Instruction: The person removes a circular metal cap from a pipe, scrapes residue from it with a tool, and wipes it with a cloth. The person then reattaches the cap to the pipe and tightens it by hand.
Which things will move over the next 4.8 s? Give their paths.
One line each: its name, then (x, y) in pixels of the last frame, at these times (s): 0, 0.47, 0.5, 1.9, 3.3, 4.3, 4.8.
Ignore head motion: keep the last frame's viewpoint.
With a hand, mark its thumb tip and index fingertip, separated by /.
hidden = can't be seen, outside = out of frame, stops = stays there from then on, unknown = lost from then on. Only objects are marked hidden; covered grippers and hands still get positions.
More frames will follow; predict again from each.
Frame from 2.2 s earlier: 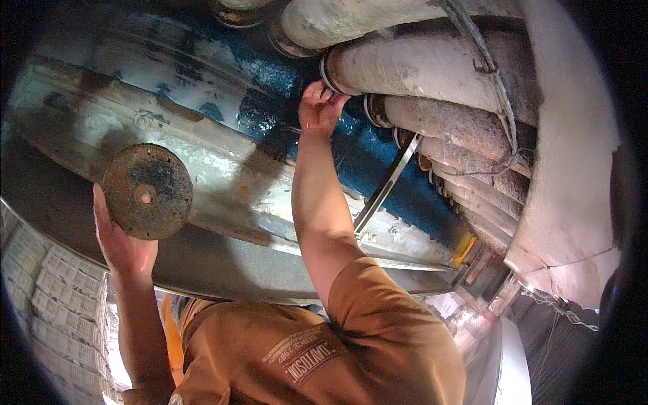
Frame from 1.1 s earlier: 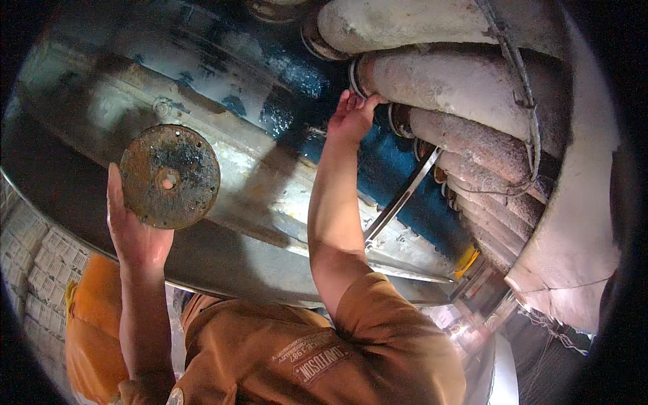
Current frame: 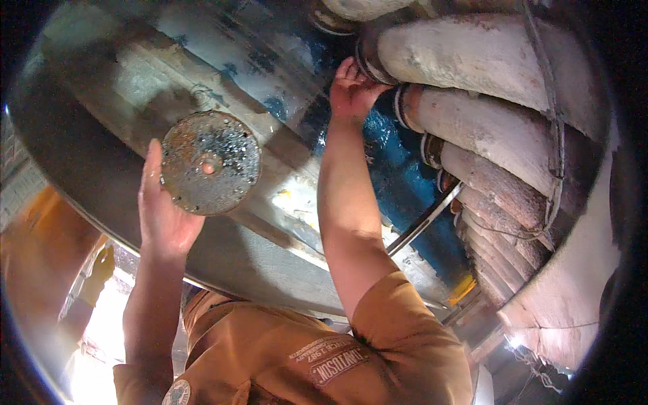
round rusty metal disc with holes: (210, 163) (214, 165) (214, 165) (188, 161) (193, 153) (276, 131) (270, 135)
light blue round polishing pad: (361, 63) (361, 63) (361, 63) (361, 63) hidden (337, 130) (277, 142)
left hand: (153, 146)/(191, 130) (163, 146)/(197, 134) (163, 145)/(197, 133) (141, 148)/(176, 129) (143, 143)/(180, 124) (278, 163)/(288, 149) (264, 139)/(254, 143)
right hand: (396, 84)/(380, 62) (392, 79)/(381, 65) (391, 79)/(381, 66) (384, 79)/(369, 70) (320, 35)/(332, 28) (343, 159)/(351, 132) (290, 170)/(280, 143)

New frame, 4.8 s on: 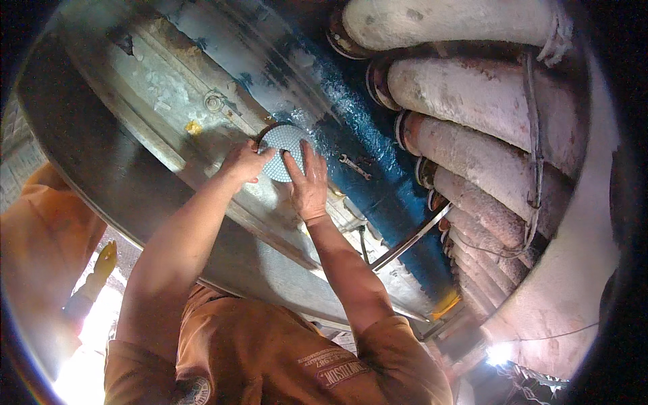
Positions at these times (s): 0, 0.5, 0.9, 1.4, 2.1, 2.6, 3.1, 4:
round rusty metal disc with holes: (278, 145) (280, 146) (282, 147) (296, 161) (246, 206) (245, 209) (245, 212) (238, 216)
light blue round polishing pad: (285, 153) (284, 152) (284, 154) (298, 169) (253, 202) (251, 208) (252, 210) (298, 203)
left hand: (272, 149)/(261, 151) (271, 154)/(251, 145) (274, 150)/(251, 144) (293, 163)/(280, 157) (237, 190)/(264, 179) (241, 201)/(259, 176) (239, 198)/(258, 176) (210, 186)/(258, 176)
right hand: (294, 180)/(288, 154) (290, 181)/(294, 155) (295, 151)/(311, 144) (310, 167)/(320, 152) (247, 241)/(267, 162) (242, 249)/(254, 171) (247, 244)/(254, 173) (336, 213)/(294, 155)

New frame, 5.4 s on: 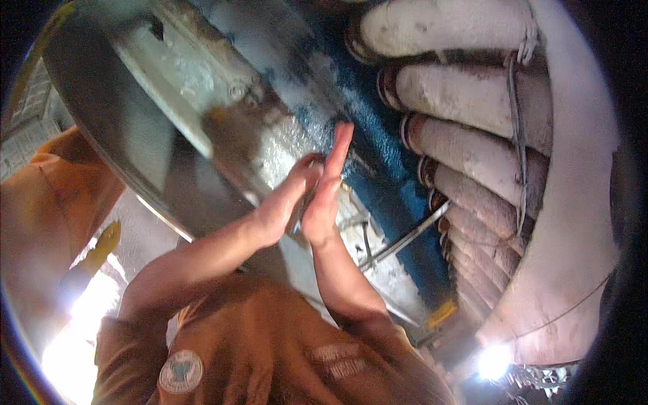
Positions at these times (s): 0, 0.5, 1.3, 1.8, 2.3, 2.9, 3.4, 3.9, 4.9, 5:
round rusty metal disc with holes: (307, 187) (296, 194) (274, 188) (276, 192) (275, 192) (251, 165) (240, 161) (237, 162) (300, 59) (295, 60)
light blue round polishing pad: (308, 197) (299, 199) (280, 191) (281, 195) (280, 197) (289, 207) (380, 177) (369, 175) (357, 175) (358, 164)
left hand: (307, 170)/(320, 157) (294, 171)/(314, 170) (272, 169)/(292, 163) (271, 172)/(298, 168) (266, 171)/(291, 171) (237, 143)/(271, 145) (204, 127)/(272, 124) (201, 128)/(269, 125) (311, 78)/(318, 56) (296, 87)/(303, 66)
right hand: (341, 186)/(363, 130) (322, 176)/(354, 132) (267, 219)/(298, 154) (264, 222)/(301, 161) (262, 217)/(308, 162) (303, 227)/(322, 192) (370, 213)/(389, 185) (375, 196)/(383, 182) (364, 197)/(368, 186) (369, 182)/(371, 175)

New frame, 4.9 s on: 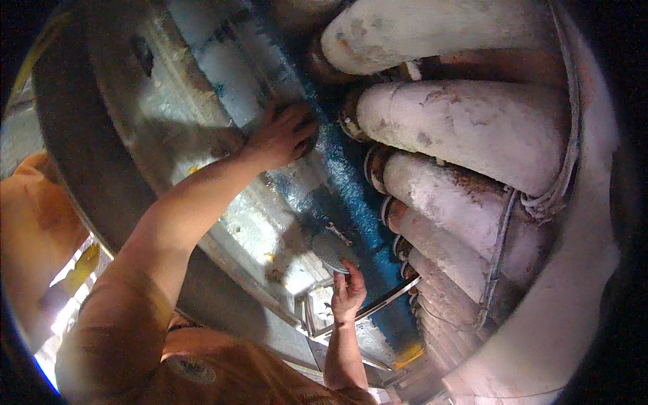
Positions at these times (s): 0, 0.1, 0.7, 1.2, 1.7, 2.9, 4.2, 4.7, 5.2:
round rusty metal disc with holes: (294, 130) (289, 130) (282, 149) (282, 149) (282, 149) (282, 149) (259, 162) (230, 267) (234, 332)
light blue round polishing pad: (334, 251) (336, 242) (326, 167) (346, 118) (351, 119) hidden hidden hidden hidden
left hand: (302, 147)/(314, 124) (286, 154)/(296, 133) (99, 183)/(93, 185) (109, 182)/(100, 185) (109, 180)/(99, 186) (114, 202)/(105, 204) (110, 179)/(100, 187) (112, 178)/(104, 186) (139, 232)/(141, 222)
right hand: (338, 273)/(343, 262) (344, 261)/(347, 253) (351, 180)/(341, 167) (371, 127)/(367, 108) (379, 124)/(376, 106) (379, 133)/(372, 115) (280, 151)/(293, 135) (295, 248)/(285, 222) (262, 321)/(269, 307)

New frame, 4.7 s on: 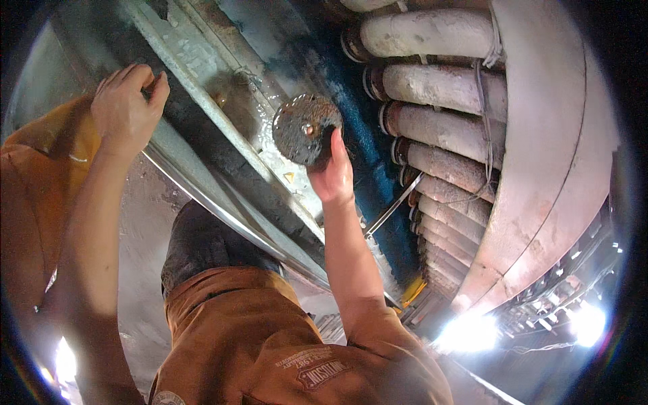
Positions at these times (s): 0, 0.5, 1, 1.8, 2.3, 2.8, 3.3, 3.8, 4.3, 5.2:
round rusty metal disc with holes: (307, 130) (319, 199) (337, 257) (360, 271) (363, 279) (359, 263) (371, 267) (378, 266) (337, 224) (337, 207)
left hand: (162, 73)/(146, 86) (206, 109)/(200, 109) (309, 242)/(312, 218) (333, 245)/(325, 251) (337, 249)/(322, 255) (333, 236)/(319, 245) (328, 232)/(343, 230) (327, 220)/(346, 218) (273, 170)/(291, 165) (275, 165)/(298, 171)
right hand: (339, 129)/(322, 114) (318, 213)/(324, 194) (331, 265)/(328, 260) (347, 273)/(347, 270) (350, 282)/(350, 279) (357, 265)/(362, 254) (366, 255)/(360, 245) (354, 257)/(346, 246) (357, 206)/(356, 197) (355, 145)/(357, 140)

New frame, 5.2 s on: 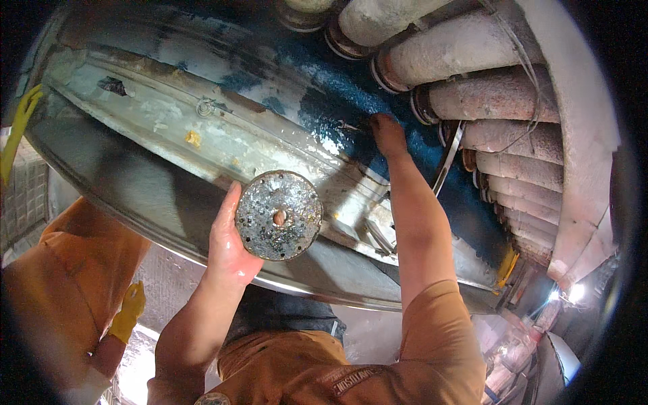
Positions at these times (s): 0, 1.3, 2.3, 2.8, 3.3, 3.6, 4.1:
round rusty metal disc with holes: (279, 215) (284, 219) (281, 217) (280, 216) (280, 221) (277, 216) (310, 243)
left hand: (234, 184)/(269, 180) (245, 183)/(280, 182) (252, 186)/(280, 184) (238, 186)/(266, 180) (240, 188)/(269, 183) (236, 183)/(263, 180) (270, 207)/(308, 206)
right hand: (373, 122)/(374, 116) (312, 197)/(313, 183) (304, 193)/(314, 186) (296, 185)/(310, 181) (291, 174)/(314, 179) (294, 183)/(312, 182) (353, 237)/(359, 226)

